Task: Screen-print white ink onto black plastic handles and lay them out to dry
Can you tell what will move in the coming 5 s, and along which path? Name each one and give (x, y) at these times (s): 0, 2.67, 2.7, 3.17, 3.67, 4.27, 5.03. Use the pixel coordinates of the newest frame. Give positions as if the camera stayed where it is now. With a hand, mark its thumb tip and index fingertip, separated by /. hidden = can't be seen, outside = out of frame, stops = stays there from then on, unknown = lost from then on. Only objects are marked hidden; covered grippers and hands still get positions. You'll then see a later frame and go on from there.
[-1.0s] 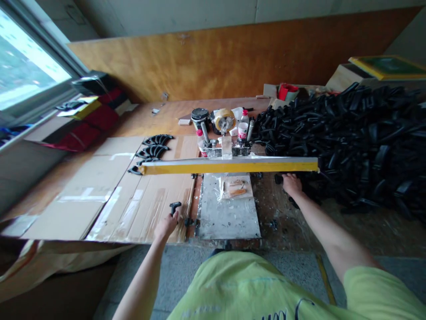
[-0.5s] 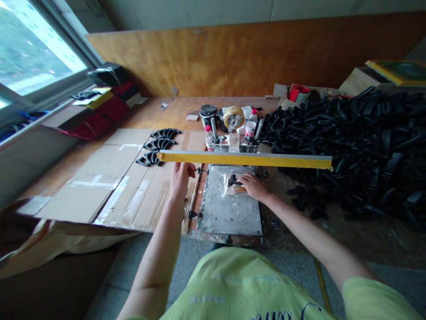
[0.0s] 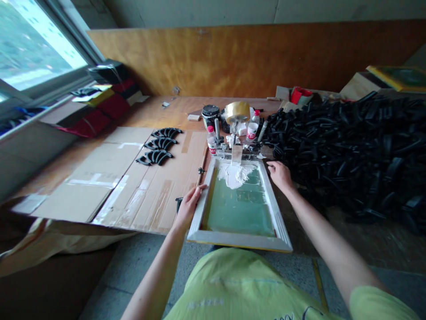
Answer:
screen-printing frame with yellow edge: (238, 201) (241, 163) (241, 163) (246, 161) (241, 193) (237, 203) (239, 201)
small wooden squeegee: (237, 155) (237, 155) (237, 155) (237, 155) (237, 155) (234, 183) (240, 147)
curved black plastic handle: hidden (279, 193) (280, 193) (246, 181) hidden hidden hidden
right hand: (263, 164)/(261, 157) (283, 195)/(281, 189) (283, 196)/(281, 190) (252, 185)/(247, 181) unknown

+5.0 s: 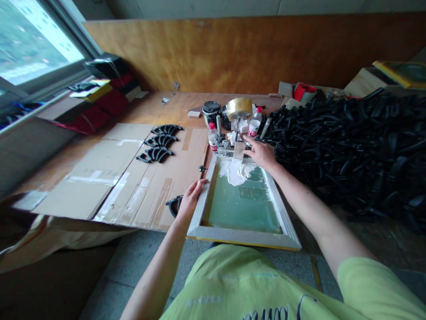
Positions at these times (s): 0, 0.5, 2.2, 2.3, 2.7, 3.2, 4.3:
screen-printing frame with yellow edge: (240, 199) (253, 158) (246, 175) (243, 191) (238, 199) (239, 200) (253, 160)
small wooden squeegee: (239, 151) (239, 151) (239, 151) (239, 151) (239, 164) (238, 181) (240, 141)
curved black plastic handle: hidden (241, 182) (169, 210) stops
left hand: (203, 182)/(207, 181) (218, 177)/(223, 178) (193, 159)/(205, 162) (197, 171)/(207, 174) (211, 195)/(209, 187) (210, 194)/(208, 188) (225, 197)/(231, 202)
right hand: (247, 150)/(246, 139) (245, 186)/(243, 184) (257, 177)/(256, 179) (269, 168)/(266, 169) (238, 167)/(236, 166) (243, 182)/(238, 183) (235, 201)/(229, 199)

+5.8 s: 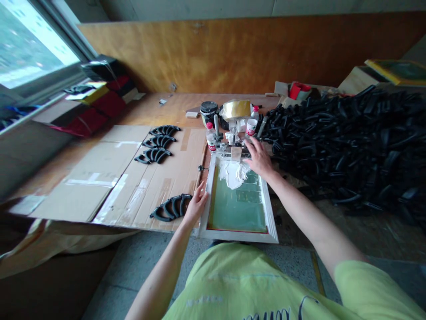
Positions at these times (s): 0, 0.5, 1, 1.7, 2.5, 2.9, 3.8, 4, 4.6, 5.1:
screen-printing frame with yellow edge: (238, 198) (237, 196) (238, 198) (245, 152) stops
small wooden squeegee: (236, 155) (238, 184) (237, 174) (235, 142) stops
curved black plastic handle: (183, 204) (183, 204) (183, 204) (183, 204) (181, 203) (179, 202) (158, 172) stops
curved black plastic handle: (176, 205) (176, 205) (176, 205) (176, 205) (174, 208) (172, 204) (153, 171) stops
curved black plastic handle: (170, 208) (170, 208) (170, 208) (170, 208) (165, 213) (164, 205) (147, 172) stops
curved black plastic handle: (161, 213) (161, 213) (161, 213) (161, 213) (156, 218) (157, 208) (140, 174) stops
curved black plastic handle: hidden hidden hidden (239, 180) (157, 223) (156, 212) (133, 178) stops
curved black plastic handle: hidden hidden hidden hidden hidden hidden hidden hidden (278, 193) (244, 183)
left hand: (208, 192)/(205, 183) (210, 194)/(209, 188) (209, 193)/(207, 187) (203, 170)/(210, 168) (153, 222)/(161, 231) (151, 212)/(154, 218) (157, 176)/(149, 172) (161, 180)/(149, 175) (188, 208)/(179, 204) (190, 176)/(187, 171)
right hand: (248, 158)/(247, 145) (244, 183)/(241, 186) (237, 177)/(233, 172) (246, 184)/(245, 181) (177, 212)/(180, 206) (173, 212)/(177, 205) (180, 206)/(177, 199) (202, 199)/(198, 193) (270, 194)/(268, 189) (240, 186)/(236, 181)

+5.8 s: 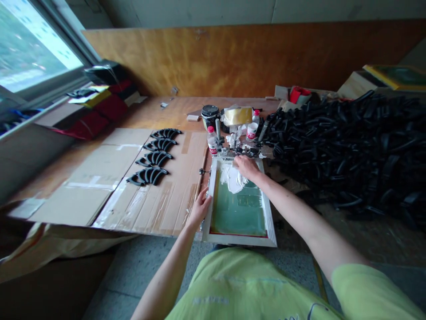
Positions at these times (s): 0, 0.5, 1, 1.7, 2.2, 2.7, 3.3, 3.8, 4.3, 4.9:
screen-printing frame with yellow edge: (238, 201) (239, 201) (242, 200) (247, 162) (247, 162) (243, 196) (239, 200) (239, 201) (255, 166) (245, 161)
small wooden squeegee: (237, 164) (236, 179) (243, 150) (243, 150) (243, 150) (243, 150) (237, 181) (239, 189) (242, 146) (242, 146)
curved black plastic handle: hidden hidden hidden (209, 198) (185, 209) stops
curved black plastic handle: hidden hidden hidden hidden (255, 182) hidden hidden hidden (242, 186) (181, 199)
left hand: (212, 196)/(209, 189) (211, 196)/(211, 191) (203, 182)/(208, 180) (208, 196)/(211, 201) (187, 184)/(188, 188) (202, 181)/(210, 182) (211, 198)/(210, 192) (212, 198)/(211, 193) (196, 160)/(205, 157) (185, 202)/(190, 212)
right hand: (237, 166)/(235, 163) (243, 183)/(239, 186) (248, 151)/(247, 138) (258, 189)/(250, 185) (256, 187)/(253, 182) (267, 174)/(262, 172) (241, 180)/(238, 182) (240, 188)/(236, 188) (271, 152)/(271, 148) (286, 195)/(286, 188)

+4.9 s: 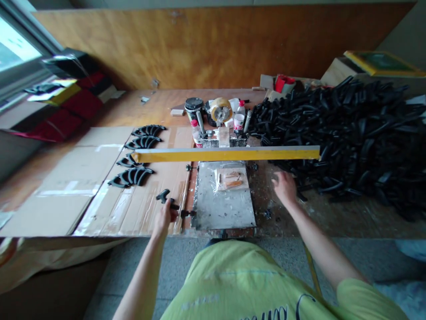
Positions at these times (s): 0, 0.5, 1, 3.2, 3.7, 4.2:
screen-printing frame with yellow edge: (226, 154) (226, 154) (229, 186) (233, 152) (233, 152) (228, 186)
curved black plastic handle: (164, 198) (158, 213) (158, 213) (158, 213) (158, 213) hidden
curved black plastic handle: hidden (242, 177) hidden (158, 205) (156, 217) (144, 217)
right hand: (272, 184)/(273, 178) (251, 181)/(246, 177) (256, 158)/(253, 156) unknown

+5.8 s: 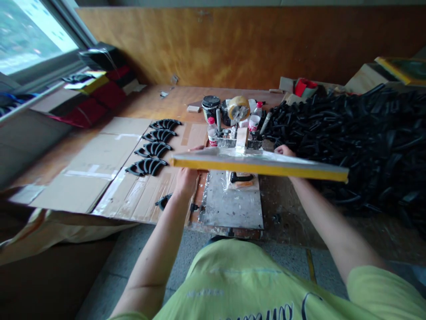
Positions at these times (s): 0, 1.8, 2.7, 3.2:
screen-printing frame with yellow edge: (253, 163) (243, 186) (237, 194) (239, 193)
small wooden squeegee: (242, 138) (242, 138) (235, 174) (239, 146)
left hand: (191, 150)/(202, 151) (196, 164)/(208, 168) (209, 192)/(209, 187) (202, 179)/(206, 176)

